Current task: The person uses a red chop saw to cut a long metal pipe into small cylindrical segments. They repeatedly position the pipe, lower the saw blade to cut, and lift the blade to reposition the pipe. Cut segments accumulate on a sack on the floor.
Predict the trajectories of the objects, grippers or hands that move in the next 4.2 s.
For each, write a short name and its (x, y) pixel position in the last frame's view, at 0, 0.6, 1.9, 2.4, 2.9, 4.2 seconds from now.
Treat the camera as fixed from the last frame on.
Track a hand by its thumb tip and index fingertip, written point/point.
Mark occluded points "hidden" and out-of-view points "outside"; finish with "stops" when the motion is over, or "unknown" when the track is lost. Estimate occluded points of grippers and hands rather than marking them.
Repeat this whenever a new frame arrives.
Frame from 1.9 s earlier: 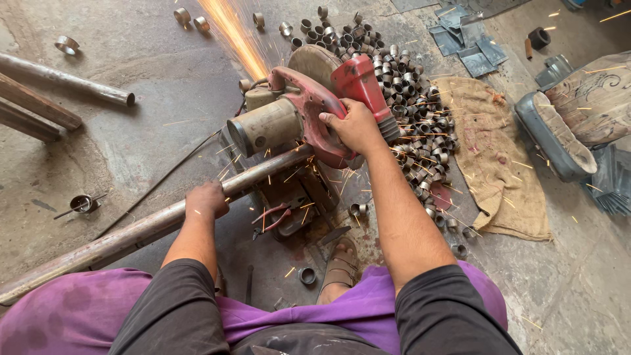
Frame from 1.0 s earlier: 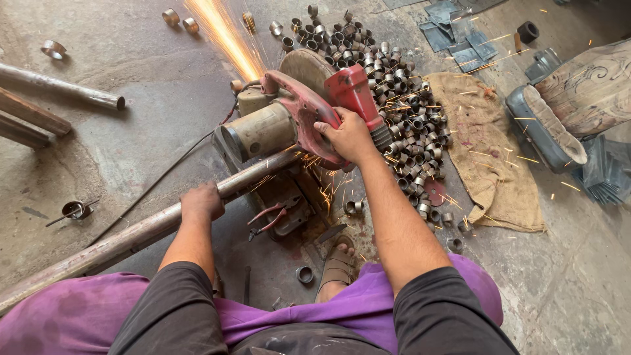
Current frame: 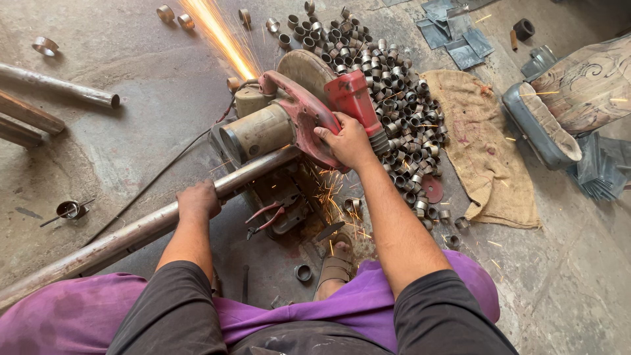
long metal pipe: (151, 225) (153, 222) (161, 216) (164, 213) (164, 212) (159, 216)
red chop saw: (304, 124) (307, 127) (282, 84) (282, 84) (283, 85) (284, 100)
left hand: (221, 201)/(208, 189) (227, 202)/(210, 185) (209, 202)/(201, 188) (205, 205)/(198, 190) (203, 204)/(194, 193) (202, 204)/(194, 194)
right hand: (316, 130)/(324, 120) (321, 139)/(330, 125) (280, 46)/(295, 49) (281, 46)/(295, 52) (281, 48)/(295, 52) (294, 85)/(304, 89)

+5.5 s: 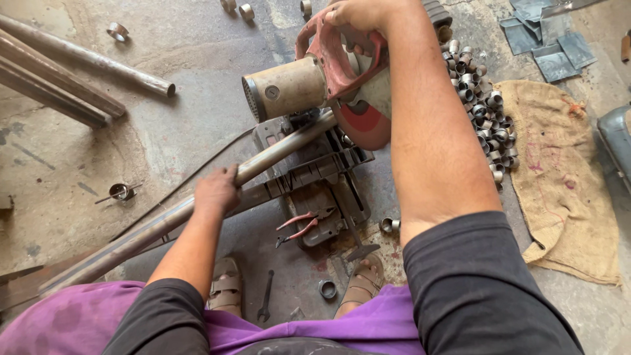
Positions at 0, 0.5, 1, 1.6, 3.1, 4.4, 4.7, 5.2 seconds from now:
long metal pipe: (197, 202) (214, 194) (192, 200) (205, 213) stops
red chop saw: (333, 79) (334, 77) (334, 79) (335, 85) (339, 108) stops
left hand: (239, 189)/(235, 164) (273, 168)/(279, 151) (229, 196)/(231, 168) (245, 209)/(244, 184) (248, 205)/(247, 182) (247, 202)/(248, 183) stops
right hand: (330, 16)/(336, 28) (334, 18)/(344, 18) (330, 18)/(340, 23) (334, 36)/(353, 46) (361, 97)/(365, 96) (362, 99)/(366, 98) (362, 100)/(367, 99) (363, 102)/(371, 97)

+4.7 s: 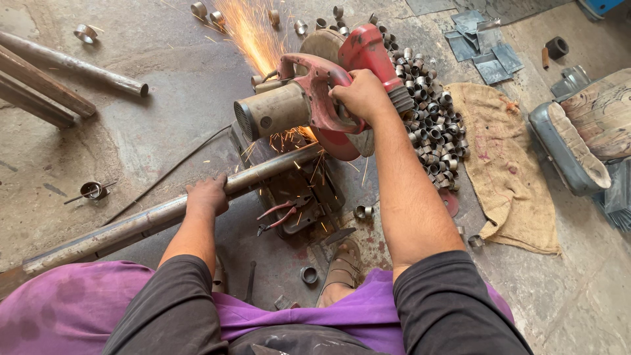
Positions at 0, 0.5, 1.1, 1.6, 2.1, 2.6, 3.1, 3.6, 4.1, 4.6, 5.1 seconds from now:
red chop saw: (314, 102) (315, 103) (315, 105) (316, 108) (318, 110) (319, 113) (321, 114) (323, 116) (323, 118) stops
left hand: (219, 197)/(223, 179) (219, 197)/(223, 177) (221, 197)/(223, 178) (221, 198)/(224, 179) (221, 198)/(224, 180) (223, 197)/(224, 180) (225, 196)/(225, 178) (226, 194)/(226, 179) (230, 194)/(228, 178) (232, 198)/(230, 175) (233, 201)/(231, 174)
right hand: (333, 94)/(337, 94) (334, 96)/(341, 92) (334, 102)/(342, 97) (336, 107)/(344, 104) (337, 112)/(343, 107) (338, 118)/(345, 112) (340, 122)/(345, 116) (341, 127)/(346, 120) (342, 132)/(347, 122) (343, 134)/(349, 124) (345, 136)/(350, 124)

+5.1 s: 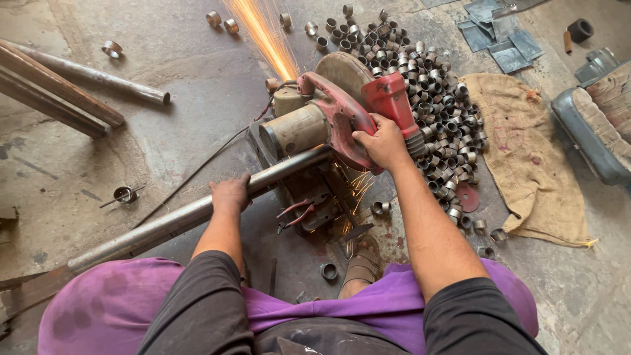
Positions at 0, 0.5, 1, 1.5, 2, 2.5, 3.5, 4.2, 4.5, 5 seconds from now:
long metal pipe: (202, 207) (207, 206) (218, 194) (222, 187) stops
red chop saw: (335, 121) (340, 127) (328, 84) (326, 79) (324, 81) (326, 88) (330, 94) stops
left hand: (249, 201)/(247, 175) (250, 202)/(247, 176) (224, 199)/(225, 184) (231, 195)/(223, 180) (245, 191)/(231, 175) stops
right hand: (355, 134)/(360, 122) (357, 140)/(363, 126) (336, 50)/(347, 43) (334, 46)/(344, 43) (333, 53)/(338, 51) (340, 67)/(345, 68) (344, 81)/(349, 82) stops

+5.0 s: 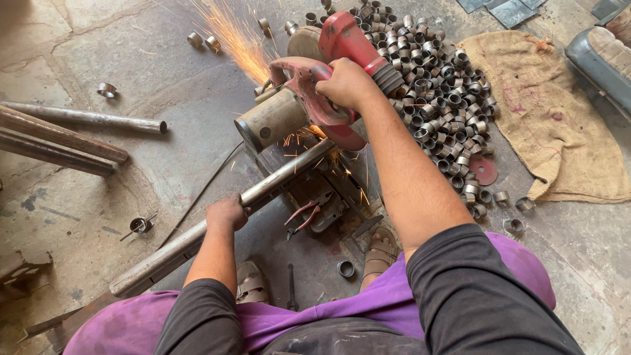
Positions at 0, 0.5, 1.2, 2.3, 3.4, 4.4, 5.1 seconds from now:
red chop saw: (311, 102) (311, 102) (314, 104) (317, 107) (321, 112) stops
right hand: (322, 87)/(324, 85) (323, 89)/(325, 86) (326, 95)/(329, 89) (333, 106)/(334, 95) (336, 118)/(339, 107) (338, 125)/(339, 110) (338, 127)/(341, 111)

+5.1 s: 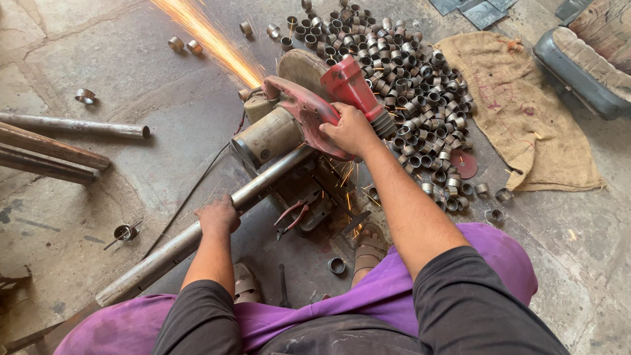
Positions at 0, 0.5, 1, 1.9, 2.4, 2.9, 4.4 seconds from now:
long metal pipe: (211, 220) (209, 222) (209, 223) (192, 220) (191, 212) (200, 218) (199, 220)
red chop saw: (306, 117) (306, 119) (311, 122) (267, 86) (265, 85) (264, 87) (269, 104)
left hand: (241, 212)/(226, 200) (241, 212)/(226, 198) (241, 213)/(228, 196) (203, 223)/(193, 203) (207, 214)/(207, 193) (208, 222)/(208, 198) (223, 212)/(214, 203)
right hand: (321, 128)/(323, 112) (323, 127)/(324, 111) (327, 136)/(329, 117) (259, 53)/(270, 39) (255, 48)/(268, 35) (259, 53)/(269, 42) (278, 85)/(283, 85)

